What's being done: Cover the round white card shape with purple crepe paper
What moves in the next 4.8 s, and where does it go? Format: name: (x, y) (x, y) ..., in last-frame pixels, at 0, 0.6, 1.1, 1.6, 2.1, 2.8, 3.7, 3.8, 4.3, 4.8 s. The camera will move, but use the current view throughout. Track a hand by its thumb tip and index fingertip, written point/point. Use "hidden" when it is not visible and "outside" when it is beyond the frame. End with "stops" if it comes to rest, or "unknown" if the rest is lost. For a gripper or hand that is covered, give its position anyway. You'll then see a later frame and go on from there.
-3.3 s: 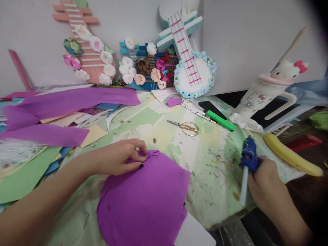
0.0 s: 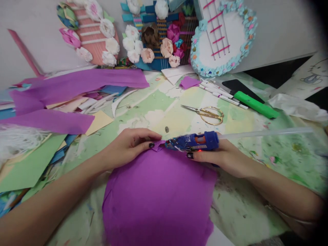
round white card covered in purple crepe paper: (159, 197) (159, 196) (158, 197) (158, 198) (156, 199) (156, 204) (158, 209) stops
blue hot glue gun: (197, 142) (201, 140) (204, 139) (206, 139) (207, 140) (210, 138) (214, 132) (215, 131) (216, 128) (221, 121)
left hand: (154, 142)/(163, 139) (155, 143)/(164, 140) (151, 147)/(169, 146) (152, 150)/(170, 152) (151, 150)/(165, 154) (152, 149)/(164, 148) (136, 129)/(143, 129) (136, 129)/(143, 130) (113, 122)/(128, 130) (114, 118)/(132, 115)
right hand: (190, 155)/(179, 145) (194, 154)/(181, 142) (200, 150)/(191, 145) (202, 152)/(195, 145) (204, 153)/(196, 148) (207, 154)/(196, 144) (206, 145)/(196, 133) (205, 144)/(195, 131) (206, 140)/(199, 128) (209, 134)/(206, 133)

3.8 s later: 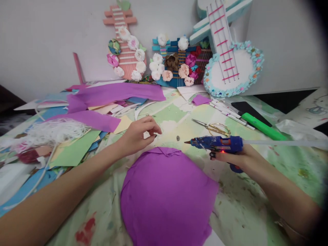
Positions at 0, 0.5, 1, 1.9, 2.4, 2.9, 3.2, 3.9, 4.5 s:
round white card covered in purple crepe paper: (168, 197) (168, 197) (168, 197) (168, 197) (170, 188) (196, 147) (168, 119) (191, 134) (194, 111)
blue hot glue gun: (219, 143) (221, 142) (225, 136) (216, 144) (219, 145) (257, 133) (263, 126) (260, 128) (282, 102)
left hand: (156, 134)/(161, 135) (140, 126)/(149, 134) (141, 123)/(154, 123) (159, 143)/(154, 128) outside (185, 180)/(215, 172) (160, 135)/(170, 116) (127, 94)/(125, 81) (154, 87)/(153, 89)
right hand: (210, 153)/(203, 142) (211, 150)/(206, 140) (214, 146)/(212, 145) (206, 161)/(208, 156) (210, 173)/(206, 160) (236, 153)/(239, 143) (238, 136)/(236, 128) (228, 136)/(230, 135) (238, 114)/(240, 113)

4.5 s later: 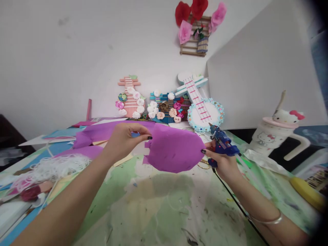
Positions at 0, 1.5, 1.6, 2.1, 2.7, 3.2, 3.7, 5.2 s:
round white card covered in purple crepe paper: (175, 148) (181, 149) (181, 149) (179, 153) (177, 156) (177, 159) (179, 164) (177, 167)
blue hot glue gun: (223, 142) (228, 146) (230, 147) (227, 150) (224, 150) (224, 150) (221, 151) hidden
left hand: (151, 135)/(151, 136) (160, 139)/(156, 116) (171, 155)/(169, 123) (166, 143)/(167, 141) (168, 147)/(167, 145) (168, 154)/(169, 152) (167, 166)/(170, 166) (183, 187)/(184, 188)
right hand: (203, 149)/(205, 148) (207, 152)/(216, 150) (208, 152)/(216, 152) (205, 154)/(214, 154) (204, 157)/(208, 156) stops

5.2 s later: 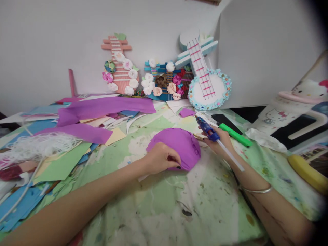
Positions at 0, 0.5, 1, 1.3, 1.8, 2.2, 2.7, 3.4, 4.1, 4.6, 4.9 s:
blue hot glue gun: hidden (211, 147) (198, 159) (197, 163) (204, 163) (209, 160) (206, 154) (200, 158) (208, 156) stops
left hand: (180, 165)/(181, 166) (178, 166)/(177, 168) (180, 172)/(179, 176) (180, 173)/(180, 174) (179, 173)/(179, 173) (180, 169)/(179, 170) (178, 161)/(177, 163) (174, 163)/(174, 164) (176, 160)/(172, 161) (175, 160)/(174, 159) (171, 159)/(174, 159)

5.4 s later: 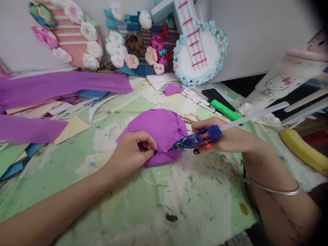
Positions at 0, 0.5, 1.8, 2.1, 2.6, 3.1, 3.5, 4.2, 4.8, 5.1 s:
round white card covered in purple crepe paper: (154, 136) (155, 135) (150, 129) (150, 128) (150, 127) (149, 126) (149, 127) (157, 135) (157, 136) (154, 136)
blue hot glue gun: (200, 139) (203, 139) (214, 108) (214, 108) (213, 108) (216, 106) (217, 104) (214, 107) (201, 115) (176, 141)
left hand: (155, 150)/(158, 151) (156, 169)/(167, 164) (163, 157)/(166, 153) (164, 149)/(166, 148) (158, 146)/(157, 130) (156, 141)/(155, 117) (129, 153)/(122, 115) (137, 165)/(138, 147) (149, 157)/(154, 159) (149, 152)/(153, 154)
right hand: (197, 152)/(202, 144) (199, 152)/(206, 143) (199, 121)/(199, 112) stops

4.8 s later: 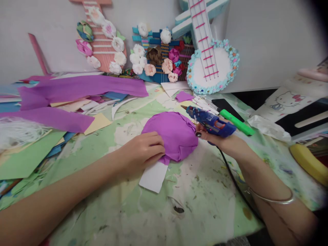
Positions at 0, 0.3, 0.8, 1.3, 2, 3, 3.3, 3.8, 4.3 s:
blue hot glue gun: (212, 122) (187, 142) (182, 145) (193, 139) (210, 131) (246, 162) stops
gold-handled scissors: (199, 127) (199, 127) (199, 127) (199, 127) hidden (199, 126) (198, 124) (210, 113) (189, 165)
left hand: (163, 154)/(166, 156) (163, 150)/(165, 152) (152, 151)/(157, 151) (149, 140)/(151, 141) (142, 147)/(144, 151) (158, 159)/(157, 154) (162, 158)/(160, 157) (153, 150)/(156, 155) unknown
right hand: (197, 135)/(199, 128) (182, 156)/(185, 147) (181, 153)/(183, 150) unknown

